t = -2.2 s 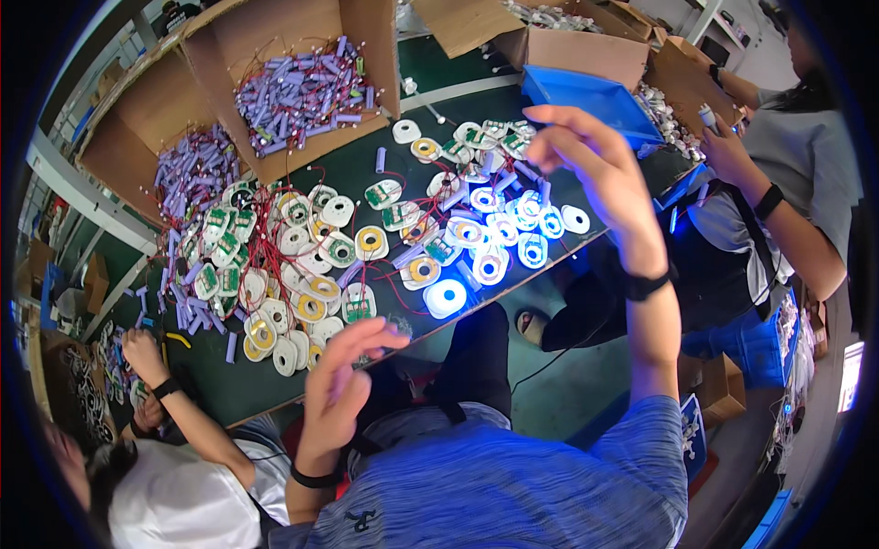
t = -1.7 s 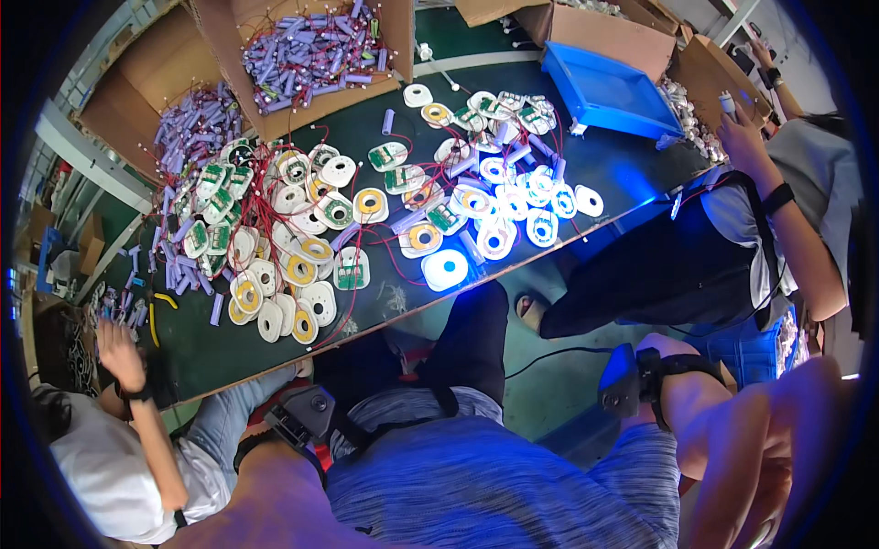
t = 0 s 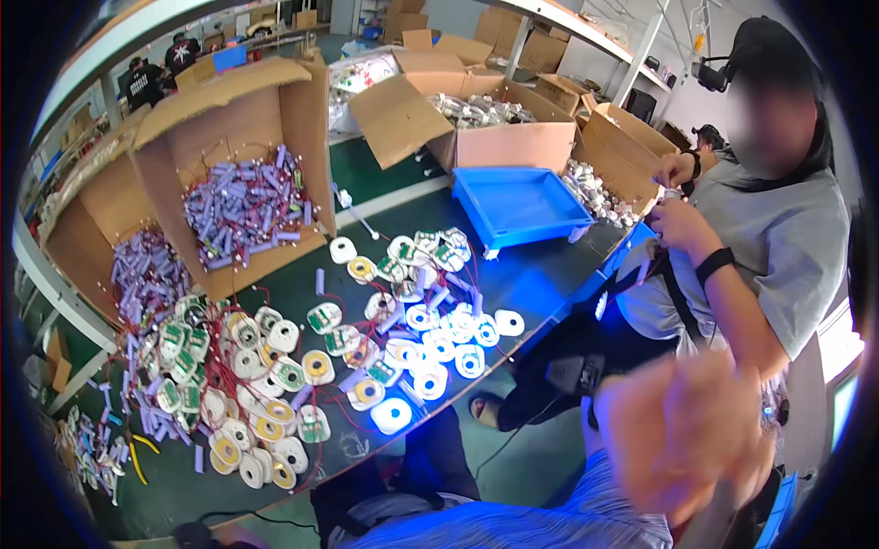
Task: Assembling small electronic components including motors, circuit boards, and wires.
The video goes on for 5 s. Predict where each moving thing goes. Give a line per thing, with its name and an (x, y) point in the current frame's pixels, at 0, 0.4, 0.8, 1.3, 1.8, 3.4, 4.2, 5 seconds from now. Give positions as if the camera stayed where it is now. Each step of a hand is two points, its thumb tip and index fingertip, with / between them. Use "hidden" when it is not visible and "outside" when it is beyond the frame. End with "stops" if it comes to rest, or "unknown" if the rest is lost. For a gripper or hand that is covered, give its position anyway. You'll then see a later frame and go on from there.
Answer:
bunch of small pump motors with tubes: hidden hidden hidden hidden (484, 126) (467, 48) (355, 112) (375, 197)
right hand: (629, 296)/(632, 253) (487, 82)/(484, 77) (468, 107)/(470, 111) (474, 128)/(478, 109) (477, 137)/(474, 107) (478, 54)/(483, 55) (388, 78)/(384, 84) (366, 172)/(391, 171)

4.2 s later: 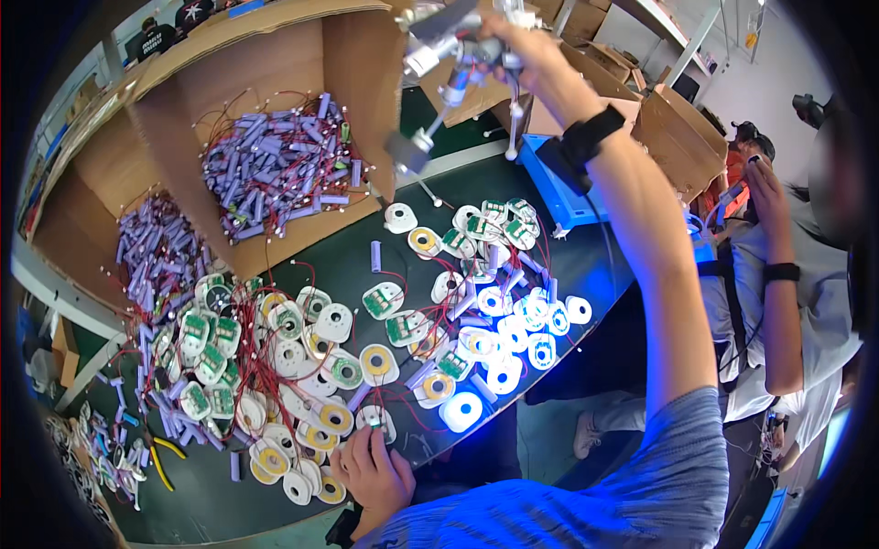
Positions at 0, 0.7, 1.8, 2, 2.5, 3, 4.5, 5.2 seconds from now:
bunch of small pump motors with tubes: (460, 62) (448, 162) (467, 179) stops
clear tube with white fittings: hidden hidden (547, 281) (544, 230) (405, 150) (403, 176) (409, 156) (576, 230)
grey and white pump motor with red wire: hidden hidden hidden hidden hidden (448, 155) (381, 479) (403, 475)
left hand: (393, 454)/(377, 435) (392, 455)/(378, 436) (424, 470)/(408, 446) (396, 459)/(384, 441) (412, 455)/(389, 435) (415, 455)/(391, 435) (399, 492)/(393, 475) (440, 484)/(432, 468)
right hand: (481, 28)/(472, 34) (430, 131)/(456, 132) (545, 250)/(528, 292) (539, 190)/(523, 237) (404, 148)/(422, 157) (446, 146)/(451, 151) (411, 183)/(416, 180) (561, 335)/(551, 340)

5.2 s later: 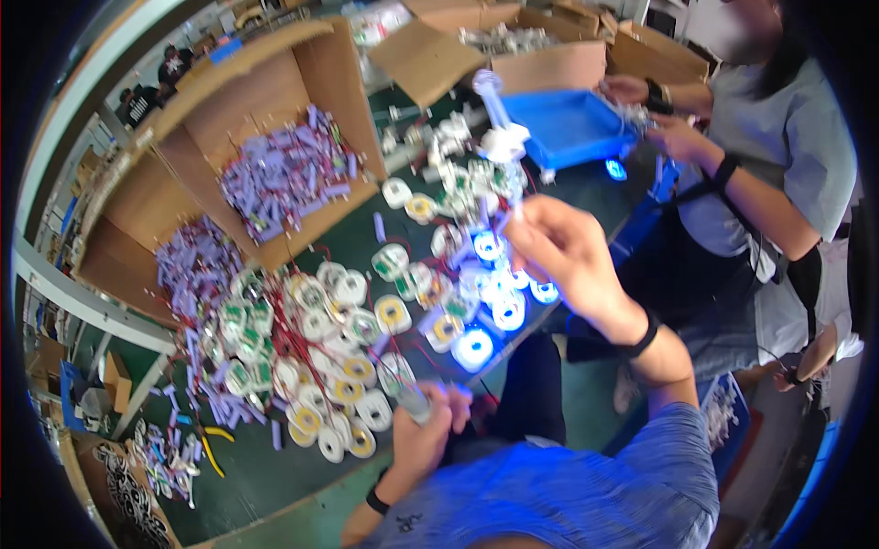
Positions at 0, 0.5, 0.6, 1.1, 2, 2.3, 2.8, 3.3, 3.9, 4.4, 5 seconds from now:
clear tube with white fittings: (504, 141) (575, 405) (565, 405) (542, 399) (502, 404) (498, 405) (507, 412) (508, 420) (511, 429) hidden hidden
grey and white pump motor with red wire: (415, 404) (539, 401) (532, 398) (493, 397) (466, 385) (466, 387) (474, 398) (476, 405) (480, 413) (492, 399) (523, 407)
left hand: (449, 408)/(443, 395) (559, 411)/(552, 403) (556, 406)/(547, 401) (517, 401)/(509, 397) (452, 386)/(473, 372) (455, 391)/(471, 372) (471, 410)/(476, 379) (474, 416)/(477, 388) (479, 426)/(479, 392) (497, 410)/(497, 391) (528, 420)/(516, 406)
right hand: (513, 230)/(510, 240) (529, 431)/(537, 418) (526, 432)/(532, 417) (548, 399)/(552, 387) (505, 410)/(511, 402) (504, 412)/(509, 401) (508, 419)/(515, 406) (510, 424)/(519, 412) (509, 428)/(521, 415) (516, 420)/(523, 406) (521, 378)/(516, 367)

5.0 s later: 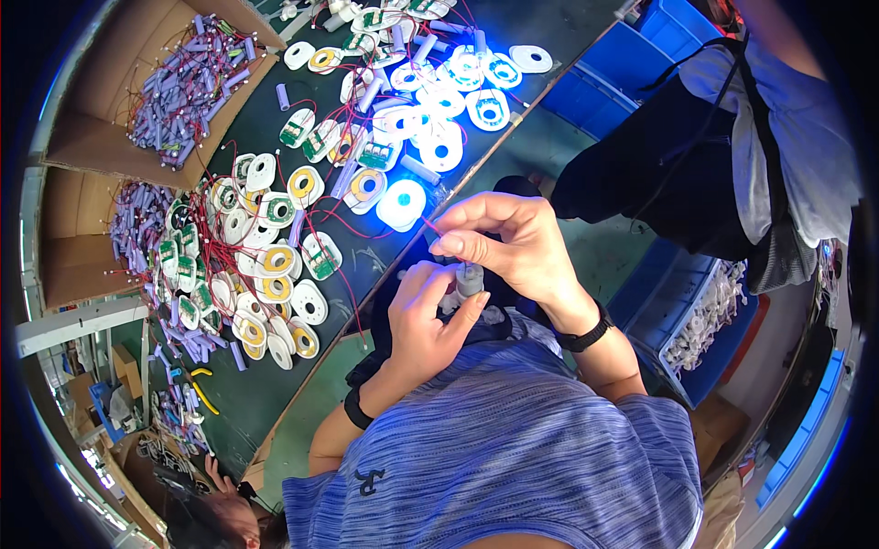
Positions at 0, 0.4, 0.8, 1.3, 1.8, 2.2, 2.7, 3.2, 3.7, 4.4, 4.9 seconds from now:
clear tube with white fittings: hidden hidden (504, 328) (506, 317) (524, 290) (513, 233) (494, 252) hidden hidden hidden hidden
grey and white pump motor with red wire: (467, 281) (474, 283) (505, 311) (547, 310) (555, 288) (536, 237) (523, 246) (490, 250) hidden hidden hidden
white circuit board with wired battery and LED ring: hidden hidden hidden hidden (376, 29) (328, 49) (234, 52) (281, 268) (408, 336) (407, 310) (376, 314)
left hand: (483, 297)/(464, 277) (490, 297)/(466, 279) (499, 308)/(486, 277) (355, 25)/(353, 26) (383, 25)/(353, 25) (347, 34)/(332, 16) (205, 58)/(222, 20) (216, 265)/(230, 241) (429, 325)/(425, 314) (383, 290)/(406, 286) (374, 284)/(389, 281)
right hand: (447, 243)/(443, 227) (462, 243)/(455, 236) (498, 252)/(489, 246) (549, 258)/(540, 251) (544, 238)/(539, 234) (514, 184)/(512, 180) (505, 189)/(502, 182) (481, 230)/(479, 219) (440, 317)/(446, 307) (418, 286)/(420, 275) (392, 275)/(387, 260)

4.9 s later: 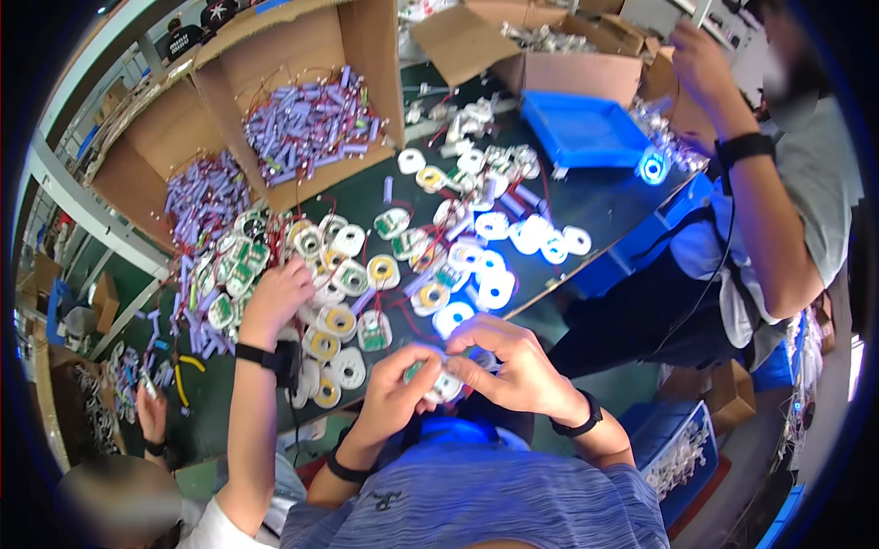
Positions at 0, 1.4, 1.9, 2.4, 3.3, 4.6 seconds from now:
clear tube with white fittings: hidden hidden hidden hidden (508, 378) (555, 338)
grey and white pump motor with red wire: hidden hidden hidden hidden (521, 386) (580, 348)
white circuit board with wired battery and LED ring: (435, 380) (457, 379) (471, 370) (482, 368) (499, 343) (611, 273)
left hand: (441, 360)/(448, 362) (449, 372)/(457, 354) (463, 370)/(472, 357) (475, 372)/(481, 357) (493, 363)/(491, 324) (611, 283)/(609, 278)
right hand: (465, 356)/(466, 346) (478, 376)/(485, 370) (485, 384)/(494, 378) (496, 382)/(506, 378) (512, 355)/(522, 348) (576, 367)/(553, 340)

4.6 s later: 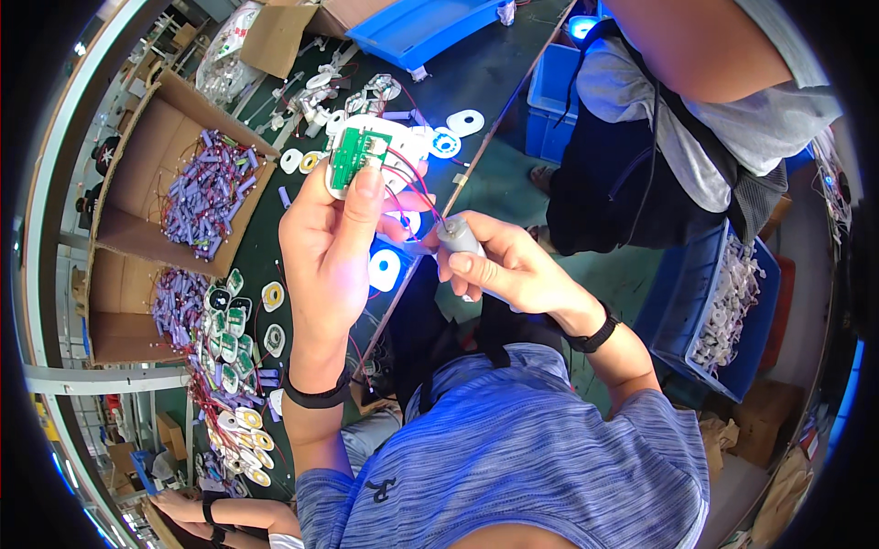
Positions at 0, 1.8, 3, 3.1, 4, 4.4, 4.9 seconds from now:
clear tube with white fittings: (419, 247) (453, 33) (384, 29) (389, 26) (372, 51) (369, 51) (415, 20)
grey and white pump motor with red wire: (459, 240) (344, 4) (332, 9) (343, 2) (350, 17) (352, 8) (372, 5)
white circuit board with wired battery and LED ring: (374, 158) outside outside outside outside outside outside
left hand: (368, 170)/(392, 160) outside outside outside outside outside outside
right hand: (455, 264)/(431, 248) (444, 85)/(437, 89) (414, 31)/(421, 28) (417, 38)/(424, 34) (377, 46)/(368, 30) (376, 57)/(359, 56) (414, 29)/(421, 24)

